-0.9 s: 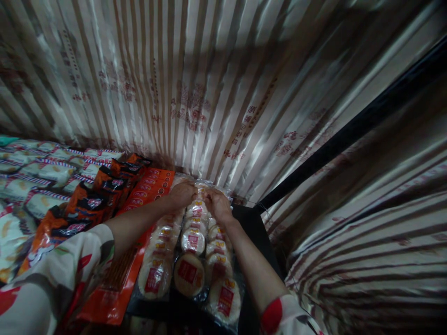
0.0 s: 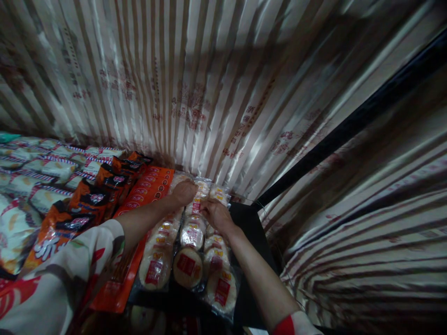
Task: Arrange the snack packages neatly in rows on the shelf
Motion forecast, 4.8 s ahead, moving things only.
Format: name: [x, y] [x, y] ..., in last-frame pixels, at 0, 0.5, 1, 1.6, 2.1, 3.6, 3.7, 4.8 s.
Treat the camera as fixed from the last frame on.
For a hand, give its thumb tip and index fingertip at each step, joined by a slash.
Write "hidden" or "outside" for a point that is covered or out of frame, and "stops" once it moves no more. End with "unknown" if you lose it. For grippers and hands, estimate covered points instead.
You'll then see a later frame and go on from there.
left hand: [194, 192]/[193, 193] [194, 192]/[194, 194] [192, 200]/[191, 201] [192, 200]/[192, 200] [191, 200]/[192, 201] [191, 208]/[191, 208] [191, 208]/[191, 207] [192, 215]/[192, 215]
right hand: [203, 211]/[200, 213] [203, 206]/[199, 206] [203, 200]/[200, 203] [203, 216]/[198, 208] [201, 223]/[197, 220] [203, 216]/[201, 209] [200, 221]/[197, 217] [189, 239]/[184, 248]

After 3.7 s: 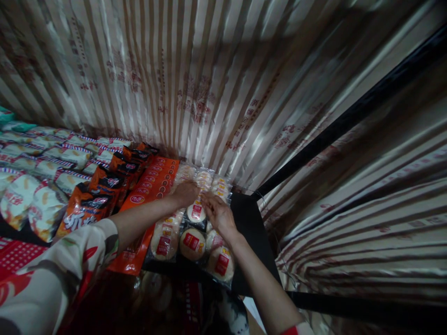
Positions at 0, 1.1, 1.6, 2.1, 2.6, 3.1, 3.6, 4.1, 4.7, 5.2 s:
round rice cracker packet with red label: [192, 244] [193, 237] [192, 235] [196, 237] [194, 233] [195, 232] [193, 225] [194, 222] stops
left hand: [196, 194]/[196, 194] [197, 200]/[197, 201] [189, 215]/[199, 207] [195, 230]/[199, 228] [196, 263]/[202, 251] [200, 274]/[205, 252] [200, 264]/[205, 245] [200, 259]/[204, 238] [201, 257]/[205, 233] [194, 254]/[201, 238]
right hand: [205, 206]/[202, 203] [195, 220]/[190, 228] [189, 215]/[184, 217] [211, 228]/[210, 231] [205, 221]/[206, 217] [204, 217]/[203, 215] [188, 211]/[185, 212] [193, 208]/[188, 204] [204, 229]/[206, 218] [229, 242]/[231, 228]

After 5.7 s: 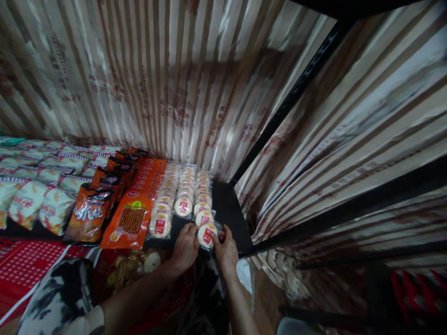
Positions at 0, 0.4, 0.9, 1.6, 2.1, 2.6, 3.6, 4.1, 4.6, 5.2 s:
round rice cracker packet with red label: [207, 235] [209, 237] [188, 221] [182, 213] stops
left hand: [194, 239]/[199, 227] [195, 242]/[201, 230] [181, 237]/[184, 221] [183, 241]/[186, 221] [184, 238]/[186, 220] [193, 243]/[197, 226] [199, 238]/[202, 225] [201, 230]/[206, 220] [198, 189]/[201, 183] [200, 185]/[203, 180]
right hand: [214, 233]/[224, 225] [217, 233]/[223, 227] [196, 217]/[197, 213] [191, 211]/[192, 205] [207, 218]/[210, 210] [210, 224]/[217, 216] [211, 220]/[212, 214] [218, 209]/[217, 207] [215, 180]/[212, 179] [210, 174]/[209, 176]

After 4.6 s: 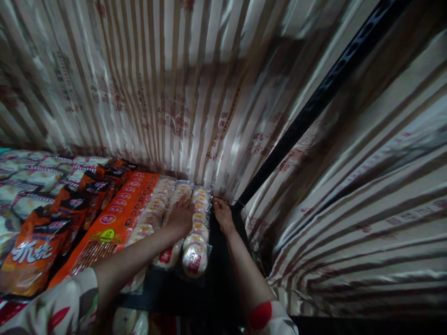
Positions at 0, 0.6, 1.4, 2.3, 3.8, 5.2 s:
right hand: [214, 202]/[211, 199] [208, 194]/[208, 195] [208, 191]/[209, 194] [206, 193]/[208, 195] [207, 198]/[210, 198] [209, 212]/[212, 216]

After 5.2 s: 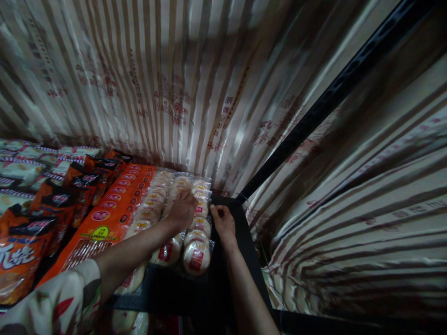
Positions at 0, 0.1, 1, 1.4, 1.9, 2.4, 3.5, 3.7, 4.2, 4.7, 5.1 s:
round rice cracker packet with red label: [196, 258] [196, 258] [196, 258] [196, 258] [196, 258] [196, 258] [193, 261] [195, 251] [193, 249] [193, 247] [191, 245]
left hand: [194, 208]/[197, 206] [195, 208]/[197, 205] [196, 210]/[199, 207] [197, 220]/[196, 219] [197, 221]/[196, 218] [191, 215]/[196, 215] [196, 230]/[196, 229] [193, 229]/[197, 229] [182, 272]/[194, 256] [186, 286]/[192, 263] outside/[173, 333]
right hand: [212, 206]/[214, 210] [209, 212]/[210, 218] [206, 208]/[207, 212] [210, 220]/[210, 227] [206, 228]/[208, 229] [207, 222]/[209, 224] [207, 247]/[209, 249] [208, 239]/[209, 242] [205, 236]/[206, 238] [202, 241]/[208, 236] [193, 278]/[198, 266]

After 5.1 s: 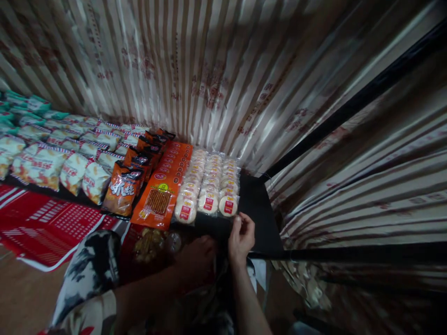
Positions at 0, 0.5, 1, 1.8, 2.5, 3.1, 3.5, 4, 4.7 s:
round rice cracker packet with red label: hidden hidden hidden [161, 256] [166, 262] [192, 255] [214, 241] [228, 225] [227, 219]
left hand: [213, 262]/[218, 252] [165, 250]/[170, 248] [171, 255]/[175, 244] [159, 264]/[161, 252] [161, 267]/[166, 262] [182, 259]/[184, 256] [205, 237]/[206, 232] [220, 221]/[220, 219] [219, 221]/[218, 207]
right hand: [237, 220]/[236, 217] [180, 245]/[180, 239] [173, 242]/[172, 241] [172, 257]/[170, 249] [174, 262]/[174, 256] [199, 255]/[200, 245] [223, 242]/[223, 233] [235, 226]/[235, 221] [235, 218]/[234, 215]

